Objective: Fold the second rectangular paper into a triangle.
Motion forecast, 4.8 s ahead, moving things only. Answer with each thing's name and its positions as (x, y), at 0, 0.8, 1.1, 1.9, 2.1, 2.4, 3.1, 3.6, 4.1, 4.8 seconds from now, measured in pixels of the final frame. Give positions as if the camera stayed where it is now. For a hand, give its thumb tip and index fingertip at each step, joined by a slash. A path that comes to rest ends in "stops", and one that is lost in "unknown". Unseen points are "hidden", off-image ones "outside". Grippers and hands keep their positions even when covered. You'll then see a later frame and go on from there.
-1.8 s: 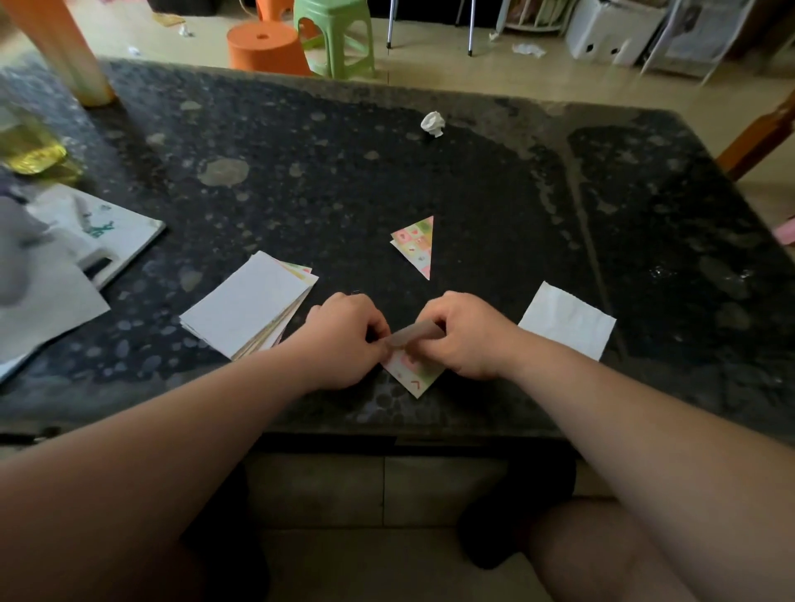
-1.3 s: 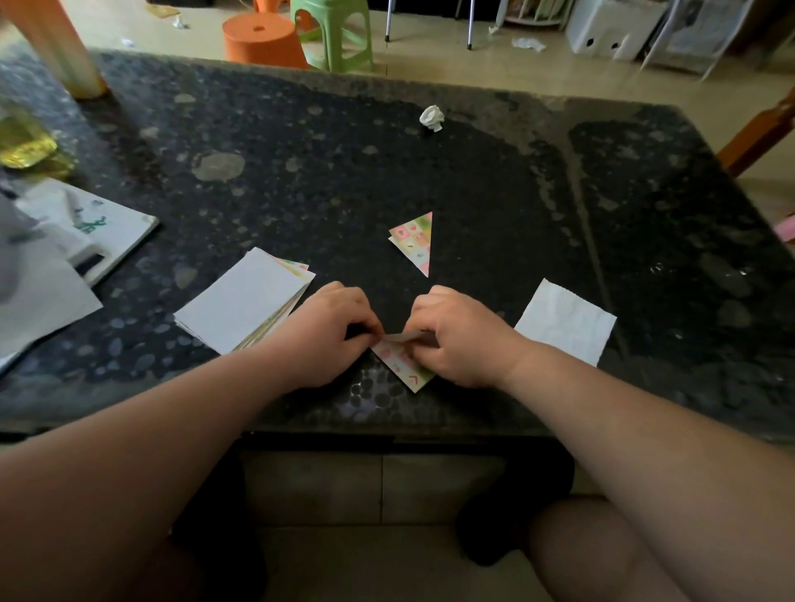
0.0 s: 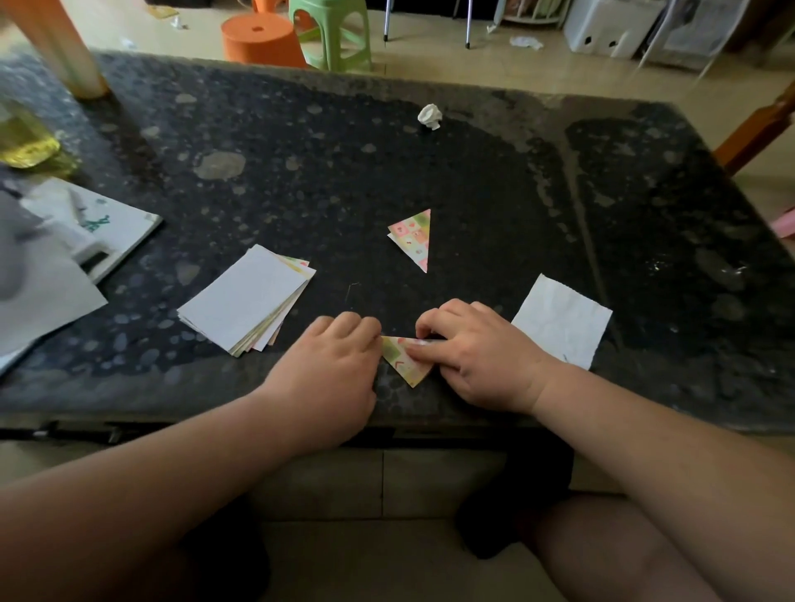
patterned paper folded into a triangle: (409, 356) (409, 358) (418, 357) (411, 354) (409, 356) (392, 345) (412, 343) (399, 324) (408, 337) (416, 316)
left hand: (369, 384)/(369, 354) (394, 419)/(411, 335) (397, 422)/(422, 346) (388, 422)/(430, 356) (378, 356)/(397, 333) (379, 314)/(380, 326) (400, 311)/(401, 320) (375, 295)/(376, 306) (387, 305)/(389, 314) (392, 287)/(392, 296)
right hand: (435, 357)/(416, 354) (447, 406)/(418, 354) (458, 393)/(435, 345) (422, 350)/(436, 335) (411, 343)/(421, 342) (404, 322)/(403, 324) (402, 313)/(402, 323) (469, 308)/(460, 317) (399, 310)/(394, 318) (417, 304)/(413, 312)

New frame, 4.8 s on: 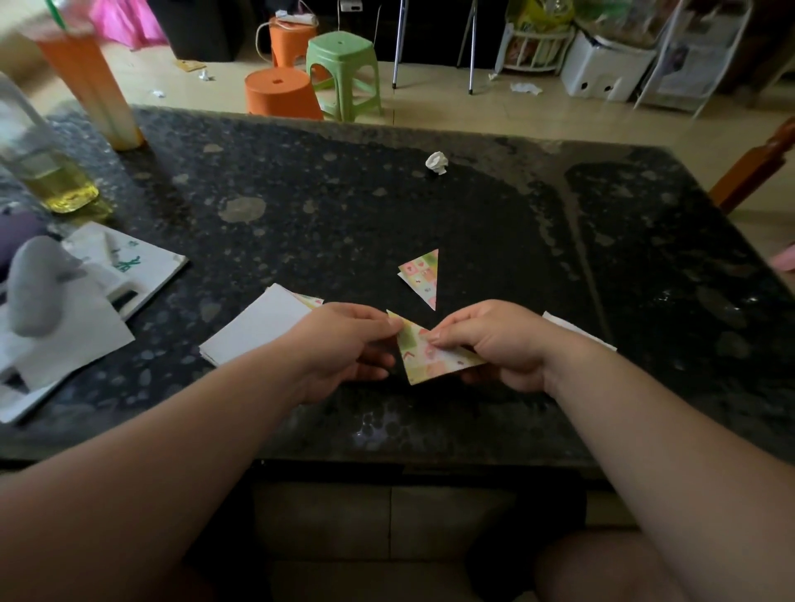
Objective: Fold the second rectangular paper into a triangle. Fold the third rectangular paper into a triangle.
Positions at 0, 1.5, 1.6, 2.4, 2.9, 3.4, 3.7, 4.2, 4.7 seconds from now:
patterned paper folded into a triangle: (426, 354) (416, 259) (417, 268) stops
patterned paper sheet with white back: (257, 325) (257, 325) (257, 325) (257, 325) (257, 325) (259, 333) (259, 332) (261, 315) (265, 305)
left hand: (403, 327)/(403, 335) (378, 252)/(366, 249) (373, 254)/(361, 248) (333, 245)/(339, 244) (257, 337)/(238, 314) (256, 341)/(232, 315) (256, 339)/(237, 313) (249, 294)/(258, 305) (266, 273)/(275, 292)
right hand: (427, 343)/(423, 351) (439, 267)/(442, 261) (438, 274)/(442, 268) (453, 256)/(456, 265) (344, 328)/(349, 328) (277, 331)/(310, 305) (279, 336)/(308, 306) (281, 306)/(309, 288) (313, 291)/(313, 288)

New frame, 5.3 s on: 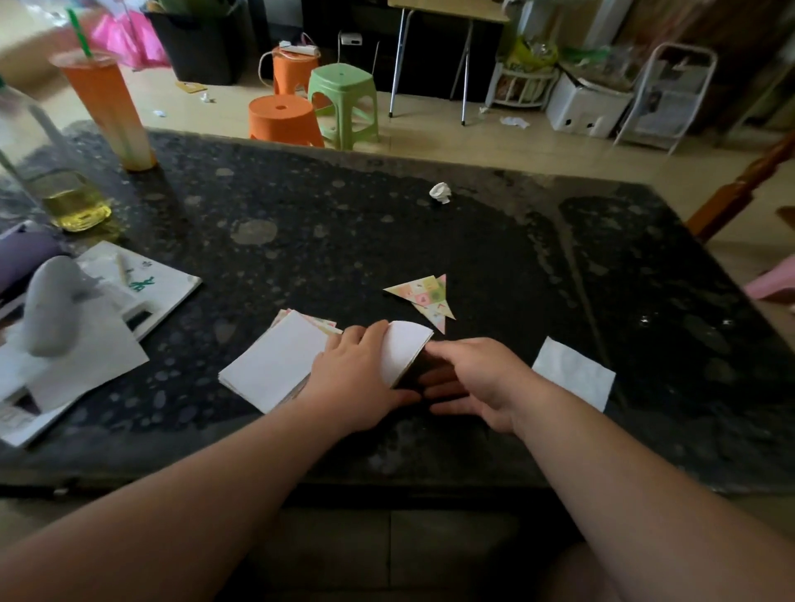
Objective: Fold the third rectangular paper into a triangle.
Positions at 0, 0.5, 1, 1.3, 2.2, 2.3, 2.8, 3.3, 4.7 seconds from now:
patterned paper sheet with white back: hidden (434, 338) (436, 370) (452, 382) (440, 372) (436, 369) (439, 353) (417, 371) (410, 376)
patterned paper sheet with white back: (400, 348) (420, 337) (416, 335) (376, 349) (290, 347) stops
left hand: (420, 388)/(386, 313) (465, 380)/(420, 322) (436, 375)/(419, 335) (365, 362)/(365, 344) (407, 341)/(399, 315) (413, 340)/(409, 321) (415, 315)/(417, 318) (394, 402)/(400, 398) (386, 413)/(389, 400)
right hand: (425, 347)/(420, 361) (429, 352)/(418, 352) (437, 341)/(423, 342) (457, 362)/(457, 359) (450, 348)/(442, 343) (446, 345)/(440, 341) (448, 325)/(446, 320) (440, 399)/(428, 395) (433, 400)/(428, 402)

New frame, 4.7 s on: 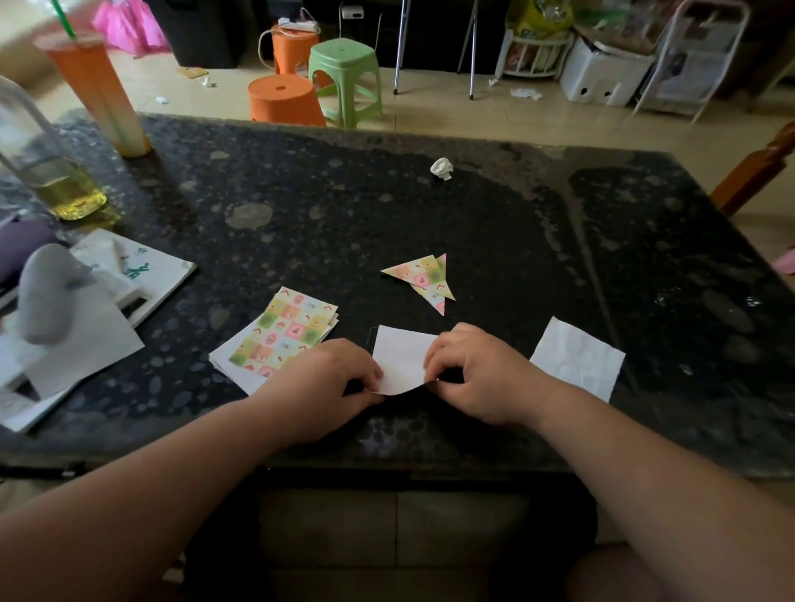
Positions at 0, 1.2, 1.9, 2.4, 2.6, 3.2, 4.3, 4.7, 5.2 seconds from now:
patterned paper sheet with white back: (404, 359) (386, 366) (384, 371) stops
left hand: (379, 396)/(383, 384) (431, 470)/(404, 379) (442, 477)/(426, 388) (446, 481)/(430, 388) (446, 480)/(430, 390) (449, 484)/(434, 395) (450, 521)/(455, 407) (435, 513)/(442, 403) (441, 517)/(444, 407)
right hand: (429, 383)/(423, 386) (396, 360)/(397, 357) stops

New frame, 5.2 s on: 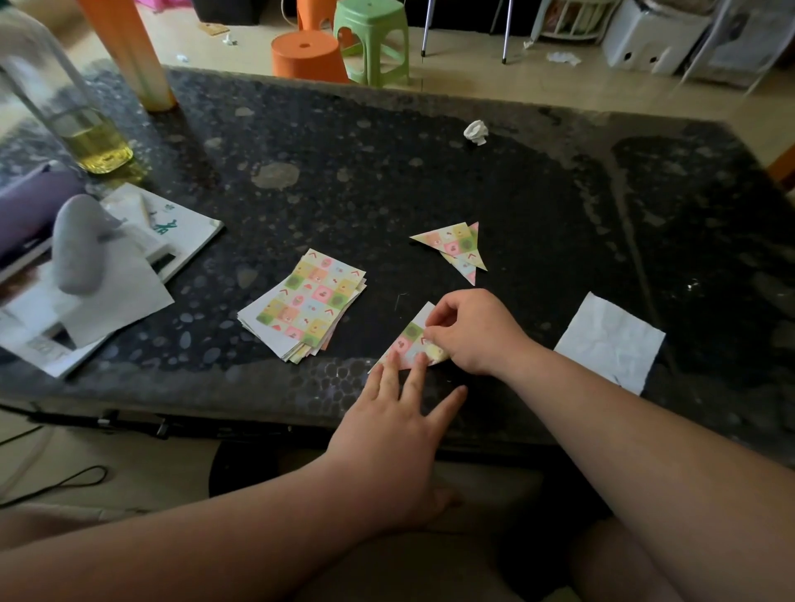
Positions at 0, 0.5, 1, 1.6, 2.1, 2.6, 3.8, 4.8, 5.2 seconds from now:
patterned paper sheet with white back: (416, 340) (423, 339) (428, 341) (431, 341) (422, 341) (425, 339) (418, 342) (431, 345) (433, 343)
left hand: (468, 484)/(475, 376) (466, 489)/(469, 375) (462, 491)/(467, 376) (460, 493)/(466, 373) (402, 325)/(377, 349) (407, 367)/(384, 372) (386, 366)/(372, 361) (407, 360)/(376, 368) (424, 330)/(410, 323)
right hand: (426, 325)/(424, 321) (420, 351)/(459, 338) (443, 363)/(478, 363) (491, 349)/(514, 340) (432, 362)/(450, 361) (431, 363)/(451, 356) (424, 365)/(438, 332) (442, 352)/(454, 308) (446, 359)/(469, 333)

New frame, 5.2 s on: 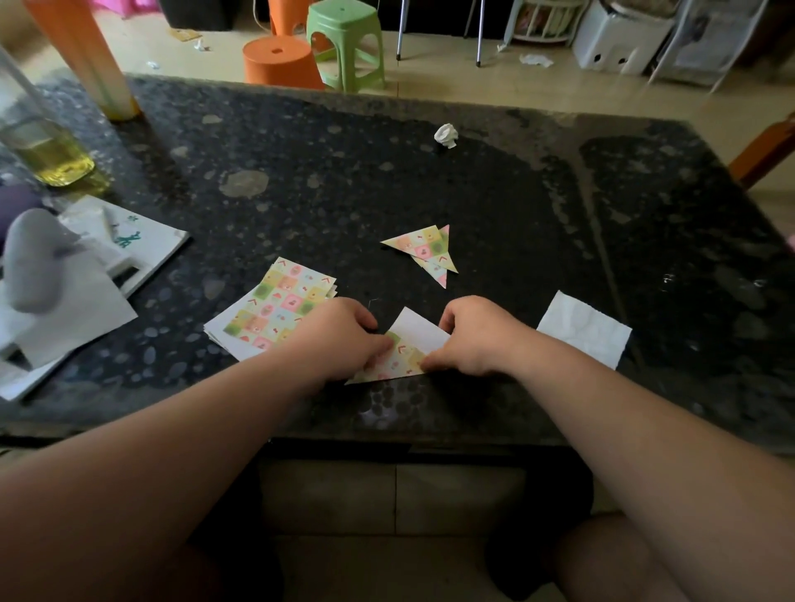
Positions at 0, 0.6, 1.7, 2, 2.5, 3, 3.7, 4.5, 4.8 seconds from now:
patterned paper sheet with white back: (404, 348) (415, 304) (414, 302) (414, 303) (411, 317) (408, 317) (407, 306) (414, 322) (405, 310)
left hand: (394, 335)/(380, 329) (411, 310)/(409, 312) (395, 289)/(406, 295) (389, 294)/(411, 298) (413, 309)/(409, 306) (403, 304)/(410, 298) (382, 268)/(410, 290) (409, 311)/(406, 311) (397, 308)/(387, 307)
right hand: (417, 363)/(439, 336) (434, 299)/(432, 295) (446, 287)/(442, 286) (446, 282)/(444, 283) (407, 299)/(428, 296) (418, 299)/(421, 306) (418, 306)/(414, 304) (426, 318)/(426, 320) (388, 335)/(425, 301)

